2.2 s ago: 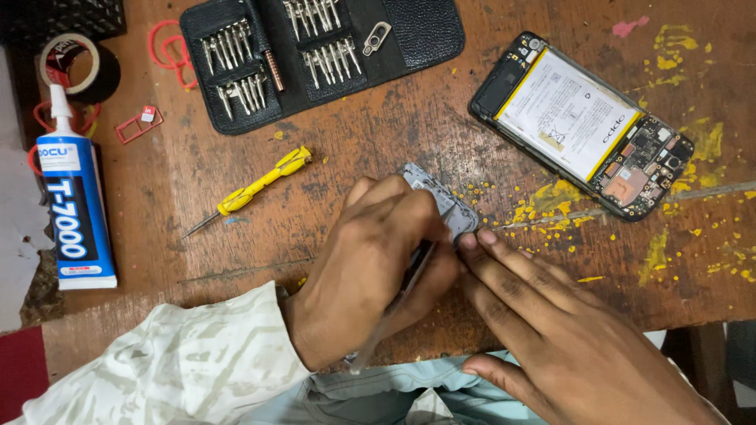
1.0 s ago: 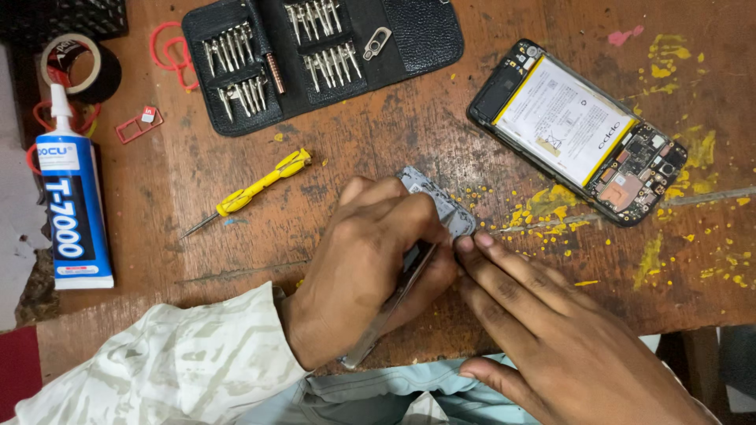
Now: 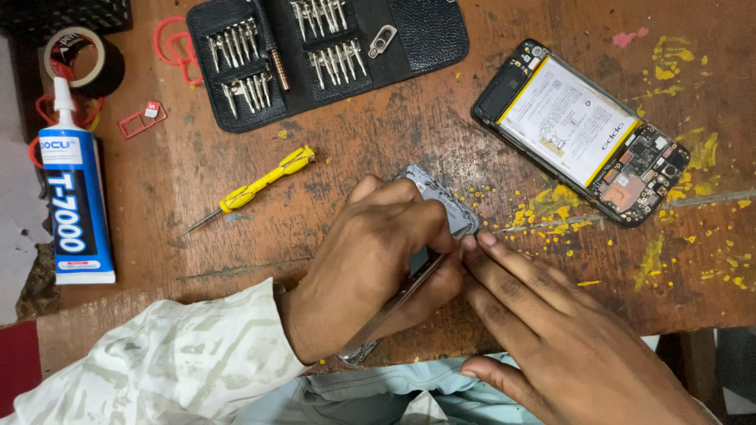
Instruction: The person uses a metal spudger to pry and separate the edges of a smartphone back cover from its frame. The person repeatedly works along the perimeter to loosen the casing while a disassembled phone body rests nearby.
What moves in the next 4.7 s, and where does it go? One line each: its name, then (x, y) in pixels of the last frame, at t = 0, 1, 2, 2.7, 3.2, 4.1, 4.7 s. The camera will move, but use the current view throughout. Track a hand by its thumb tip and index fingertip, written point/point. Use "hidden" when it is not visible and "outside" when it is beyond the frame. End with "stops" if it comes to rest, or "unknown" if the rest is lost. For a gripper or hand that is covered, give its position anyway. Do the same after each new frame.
left hand: (454, 272)/(445, 260) (449, 258)/(437, 245) (452, 269)/(443, 250) (447, 235)/(436, 230) (452, 269)/(445, 248) (450, 274)/(444, 259) (454, 265)/(444, 252)

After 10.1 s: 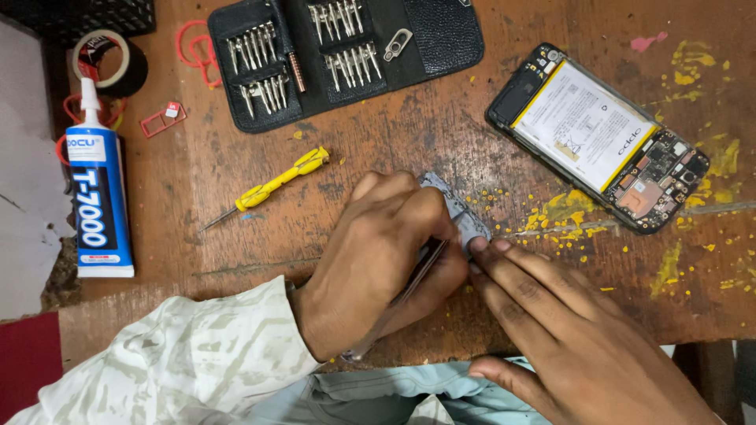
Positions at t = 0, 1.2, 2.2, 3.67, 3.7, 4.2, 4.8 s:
metal spudger: (405, 293) (413, 309) (412, 301) (407, 286) (404, 272) (404, 284) (397, 285)
left hand: (456, 260)/(445, 246) (458, 278)/(450, 258) (461, 270)/(451, 255) (458, 249)/(445, 242) (455, 235)/(442, 232) (452, 250)/(442, 240) (442, 253)/(436, 244)

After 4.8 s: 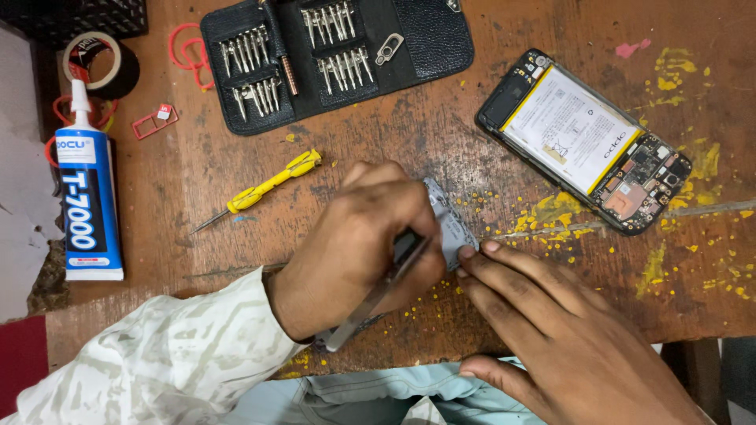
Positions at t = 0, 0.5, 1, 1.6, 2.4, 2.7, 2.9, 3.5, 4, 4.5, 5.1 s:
metal spudger: (384, 284) (376, 273) (375, 266) (376, 268) (380, 265) (380, 272) (378, 274) stops
left hand: (428, 254)/(422, 245) (427, 243)/(414, 232) (427, 244)/(411, 231) (431, 243)/(421, 232) (430, 242)/(421, 228) (431, 242)/(419, 230) (427, 244)/(417, 233) (433, 241)/(423, 233) (430, 246)/(421, 235) (432, 257)/(423, 248) (434, 246)/(421, 235)
right hand: (464, 374)/(480, 282) (464, 377)/(476, 281) (461, 373)/(472, 276) (461, 375)/(473, 273) (461, 374)/(474, 265) (461, 375)/(475, 266) stops

